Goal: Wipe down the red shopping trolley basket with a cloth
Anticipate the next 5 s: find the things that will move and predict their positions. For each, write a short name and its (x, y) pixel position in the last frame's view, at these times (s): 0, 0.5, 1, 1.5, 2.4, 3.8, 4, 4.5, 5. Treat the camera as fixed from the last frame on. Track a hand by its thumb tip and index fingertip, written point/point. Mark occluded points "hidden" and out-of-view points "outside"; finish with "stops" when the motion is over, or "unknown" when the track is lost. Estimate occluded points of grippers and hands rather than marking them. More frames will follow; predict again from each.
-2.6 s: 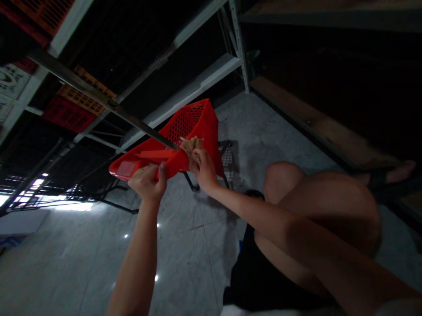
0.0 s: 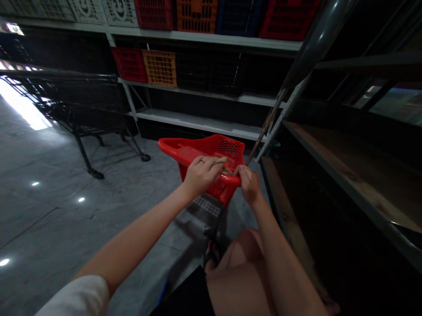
red shopping trolley: (206, 162) (226, 169) (237, 173) (230, 167) (233, 171) (239, 170) (246, 170) (248, 166) (247, 171)
tan cloth: (226, 165) (205, 147) (208, 145) (252, 164) (283, 190) (213, 162) (225, 171) (255, 199) (235, 177)
left hand: (220, 169)/(224, 165) (236, 164)/(240, 159) (219, 156)/(222, 154) (265, 187)/(278, 175) (277, 195)/(288, 182) (212, 148)/(216, 154) (223, 157)/(224, 163) (249, 173)/(255, 176) (236, 159)/(236, 168)
right hand: (240, 165)/(235, 178) (273, 166)/(266, 178) (307, 174)/(288, 184) (267, 173)/(264, 178) (296, 180)/(285, 173) (273, 165)/(269, 162) (276, 163)/(270, 162) (279, 174)/(274, 180) (287, 170)/(284, 177)

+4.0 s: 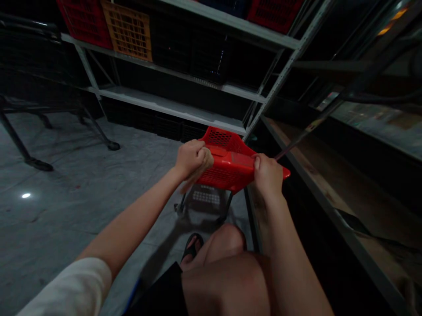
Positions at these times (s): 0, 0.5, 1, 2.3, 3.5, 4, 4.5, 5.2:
red shopping trolley: (226, 163) (227, 160) (226, 164) (200, 169) (212, 158) (206, 156) (200, 153) (202, 151)
tan cloth: (203, 164) (232, 194) (213, 170) (208, 199) hidden (203, 167) (193, 168) (193, 147)
left hand: (202, 149)/(203, 155) (228, 167)/(233, 170) (215, 151)/(216, 161) (205, 193)/(202, 179) unknown
right hand: (254, 158)/(248, 155) (256, 169)/(251, 175) (263, 164)/(260, 171) (266, 160)/(263, 174) (222, 162)/(230, 175) (223, 164)/(226, 172) (222, 165)/(222, 170) (217, 162)/(217, 168)

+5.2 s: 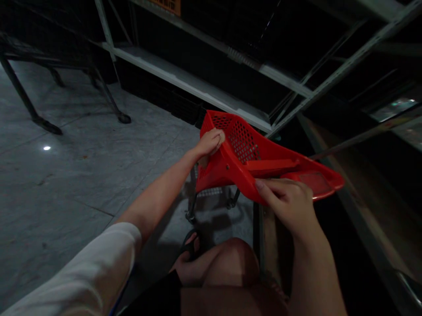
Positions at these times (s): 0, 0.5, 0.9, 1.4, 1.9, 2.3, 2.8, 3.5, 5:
red shopping trolley: (234, 158) (237, 156) (217, 150) (191, 172) (175, 191) (170, 192) (173, 184) (183, 177) (187, 216)
tan cloth: (216, 142) (216, 188) (215, 190) (248, 183) (226, 188) (205, 143) (223, 177) (236, 162) hidden
left hand: (219, 137)/(224, 141) (235, 156)/(233, 163) (229, 161)/(228, 168) (257, 144)/(261, 146) (248, 178)/(240, 176) (221, 128)/(217, 136) (234, 185)/(235, 174) (235, 166)/(239, 162) unknown
right hand: (256, 182)/(250, 185) (273, 184)/(268, 194) (261, 172)/(259, 184) (279, 180)/(272, 188) (271, 177)/(263, 182) (259, 179)/(251, 185) (262, 189)/(255, 199) (242, 184)/(243, 174) (280, 199)/(276, 187)

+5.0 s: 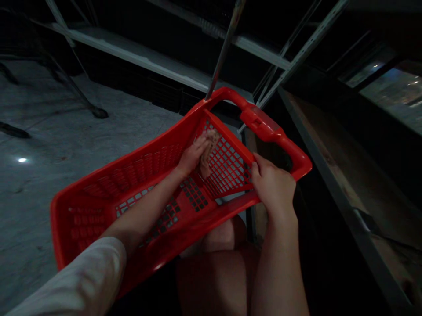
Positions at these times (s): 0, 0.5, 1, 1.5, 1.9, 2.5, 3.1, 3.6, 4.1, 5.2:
red shopping trolley: (173, 193) (167, 193) (170, 191) (166, 191) (163, 191) (166, 188) (169, 188) (169, 189) (172, 193) (172, 187)
tan cloth: hidden (221, 164) (203, 167) (214, 176) (242, 180) (231, 191) (208, 186) (202, 156) hidden (196, 162)
right hand: (255, 163)/(254, 155) (255, 164)/(253, 156) (253, 162)/(252, 153) (251, 166)/(241, 147) (248, 160)/(240, 149) (252, 164)/(240, 148) (250, 164)/(240, 148) (248, 162)/(239, 148) (247, 163)/(242, 149) (253, 169)/(243, 150)

